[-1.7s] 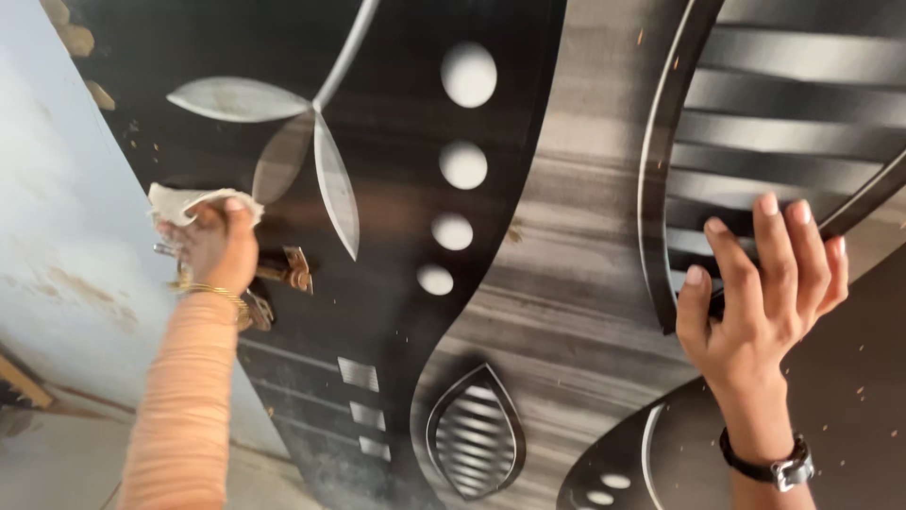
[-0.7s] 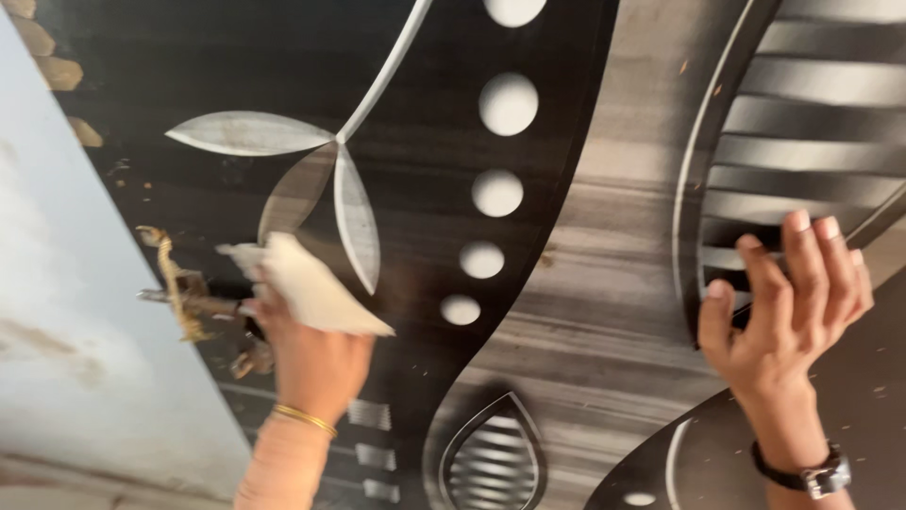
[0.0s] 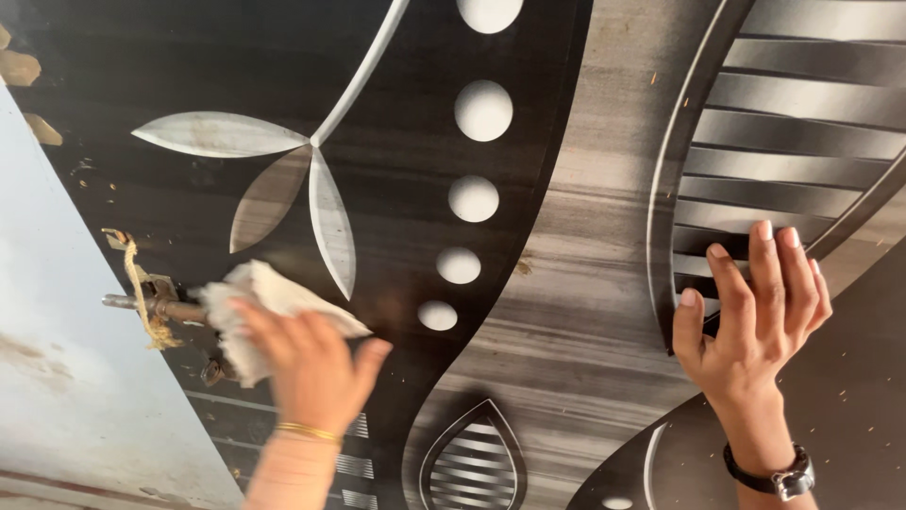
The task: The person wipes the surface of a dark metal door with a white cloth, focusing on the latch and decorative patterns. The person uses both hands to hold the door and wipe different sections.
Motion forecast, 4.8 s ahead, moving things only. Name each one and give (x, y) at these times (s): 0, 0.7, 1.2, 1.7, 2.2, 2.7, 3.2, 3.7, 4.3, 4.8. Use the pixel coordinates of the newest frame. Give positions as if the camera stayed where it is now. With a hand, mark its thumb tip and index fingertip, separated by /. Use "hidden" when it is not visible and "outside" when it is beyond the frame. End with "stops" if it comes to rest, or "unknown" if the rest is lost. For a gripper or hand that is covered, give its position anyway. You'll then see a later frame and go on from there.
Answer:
white cloth: (272, 315) (451, 168) (554, 337) (689, 353) (637, 281) (518, 132) (378, 127) (190, 41) (270, 142) (400, 171)
left hand: (389, 345)/(309, 330) (554, 280)/(506, 176) (517, 416)/(609, 390) (644, 444)/(737, 402) (575, 288)/(617, 260) (277, 299)/(228, 245) (318, 322)/(250, 272) (430, 395)/(367, 313) (437, 393)/(365, 313) (435, 392)/(358, 317)
right hand: (693, 288)/(717, 247) (755, 283)/(770, 244) outside (872, 322)/(839, 270) (578, 349)/(595, 275) (483, 207)/(450, 148) (356, 181)/(325, 127) (180, 88)/(103, 20) (283, 198)/(218, 144) (394, 222)/(329, 192)

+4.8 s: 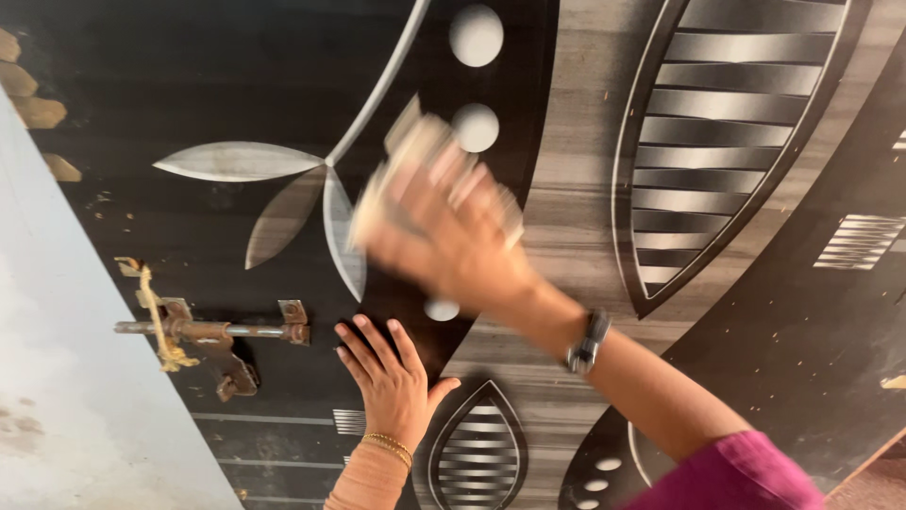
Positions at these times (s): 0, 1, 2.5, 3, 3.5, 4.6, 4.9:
white cloth: (432, 187) (776, 219) (777, 213) (524, 285) (587, 256) (543, 272) (775, 227)
right hand: (426, 230)/(378, 208) (704, 224)/(758, 182) (729, 210)/(759, 170) (504, 332)/(484, 307) (540, 295)/(540, 261) (519, 305)/(504, 281) (730, 227)/(759, 197)

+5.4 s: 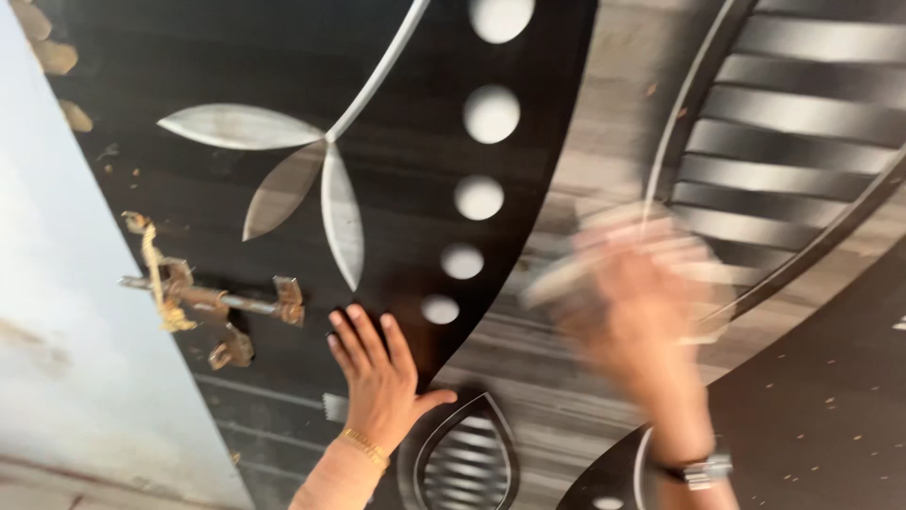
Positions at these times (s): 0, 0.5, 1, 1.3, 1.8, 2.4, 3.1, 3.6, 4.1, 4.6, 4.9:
white cloth: (634, 272) (529, 306) (841, 275) (542, 331) (866, 266) (823, 257) (450, 392) (221, 216) (284, 284) (198, 171) (185, 244)
left hand: (456, 394)/(383, 311) (456, 393)/(386, 316) (455, 392)/(382, 313) (451, 393)/(378, 314) (458, 389)/(383, 312) (458, 388)/(383, 310) (374, 361)/(370, 301) (167, 294)/(147, 284) (188, 303)/(135, 283) (194, 307)/(170, 298) (194, 306)/(173, 303)
right hand: (582, 307)/(597, 269) (527, 340)/(512, 302) (763, 250)/(835, 220) (518, 356)/(504, 337) (850, 261)/(845, 261) (787, 280)/(784, 268) (446, 392)/(416, 368) (220, 235)/(166, 199) (289, 304)/(240, 292) (183, 209)/(128, 176) (161, 302)/(126, 254)

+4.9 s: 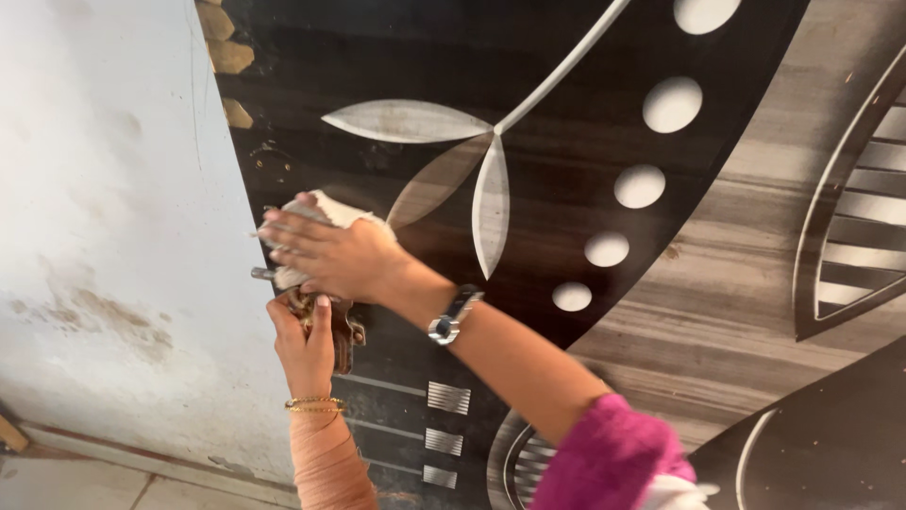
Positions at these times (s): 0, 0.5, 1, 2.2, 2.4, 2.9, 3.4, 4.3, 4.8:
white cloth: (323, 238) (592, 239) (326, 227) (329, 248) (431, 269) (385, 261) (446, 289) (413, 286) (352, 236)
rusty metal sliding latch bolt: (334, 290) (360, 287) (356, 285) (367, 287) (369, 287) (335, 285) (382, 284) (360, 283) (387, 300)
left hand: (323, 296)/(300, 294) (349, 296)/(319, 287) (355, 304)/(297, 288) (373, 307)/(328, 290) (376, 308)/(334, 288) (377, 311)/(352, 292) (376, 309)/(344, 286) stops
right hand: (306, 292)/(272, 248) (552, 276)/(515, 239) (324, 246)/(278, 232) (325, 290)/(294, 245) (424, 305)/(386, 270) (375, 309)/(340, 261) (439, 324)/(402, 282) (400, 316)/(363, 284) (328, 261)/(293, 222)

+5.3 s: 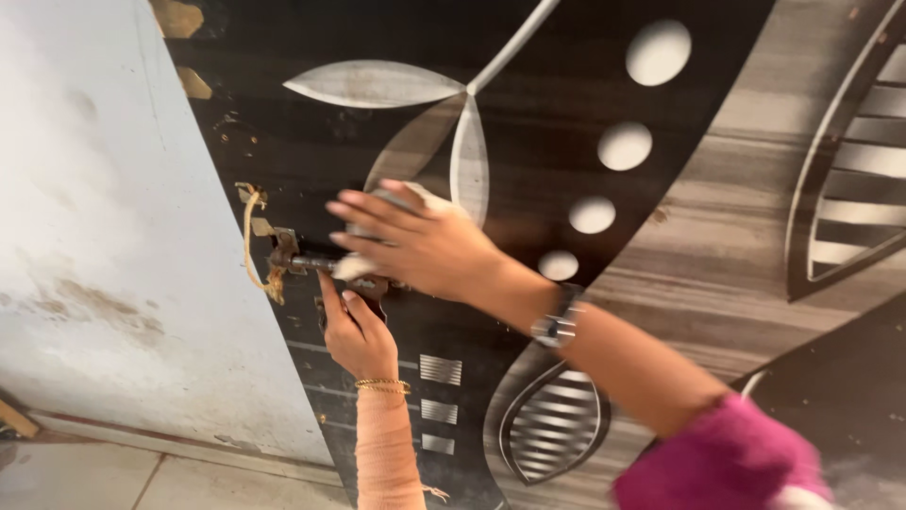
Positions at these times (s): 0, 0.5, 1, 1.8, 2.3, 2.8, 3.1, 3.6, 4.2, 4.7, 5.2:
white cloth: (396, 232) (417, 239) (401, 261) (689, 222) (663, 237) (564, 275) outside (616, 315) (700, 269) outside (804, 190)
rusty metal sliding latch bolt: (348, 268) (348, 268) (346, 265) (370, 276) (393, 271) stops
left hand: (349, 291)/(322, 266) (353, 293)/(318, 271) (356, 298)/(323, 270) (373, 299)/(332, 279) (505, 298)/(468, 245) (571, 368)/(527, 297) (571, 367)/(528, 295) (573, 376)/(530, 299) (565, 373)/(528, 296) (568, 366)/(525, 295) (574, 367)/(533, 295)
right hand: (383, 260)/(338, 230) (392, 268)/(349, 224) (415, 285)/(377, 257) (631, 276)/(647, 219) (681, 284)/(659, 243) (619, 291)/(590, 256) (833, 204)/(881, 134) (628, 361)/(604, 316) (696, 299)/(699, 263) outside (751, 232)/(774, 186)

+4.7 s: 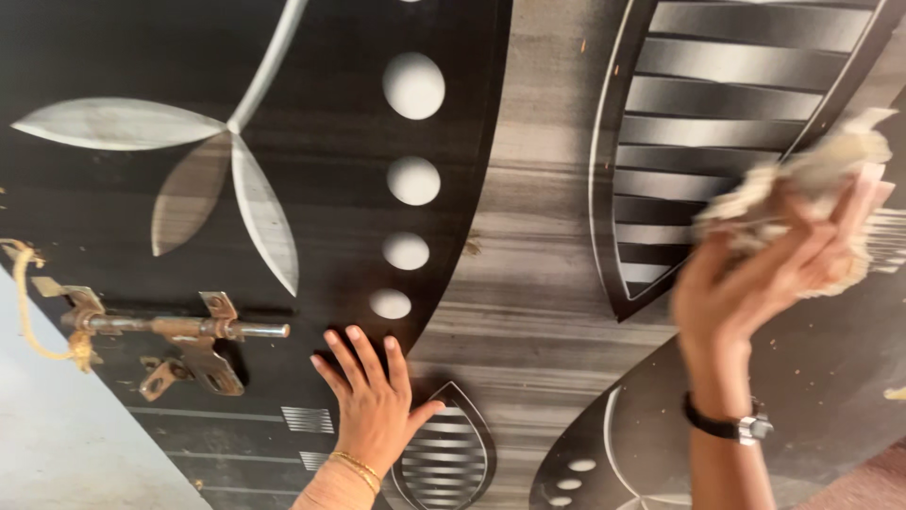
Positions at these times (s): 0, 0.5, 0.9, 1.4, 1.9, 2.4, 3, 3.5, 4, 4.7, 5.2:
white cloth: (800, 215) (627, 215) (647, 216) (799, 208) (428, 336) (801, 217) (819, 219) (429, 320) (687, 218) (879, 232) (562, 242)
right hand: (722, 229)/(775, 199) (588, 258)/(599, 212) (591, 278)/(599, 223) (725, 218)/(771, 161) (438, 351)/(409, 330) (711, 225)/(772, 176) (747, 216)/(800, 166) (431, 338)/(393, 309) (606, 271)/(629, 218) (799, 220)/(877, 174) (554, 293)/(533, 254)

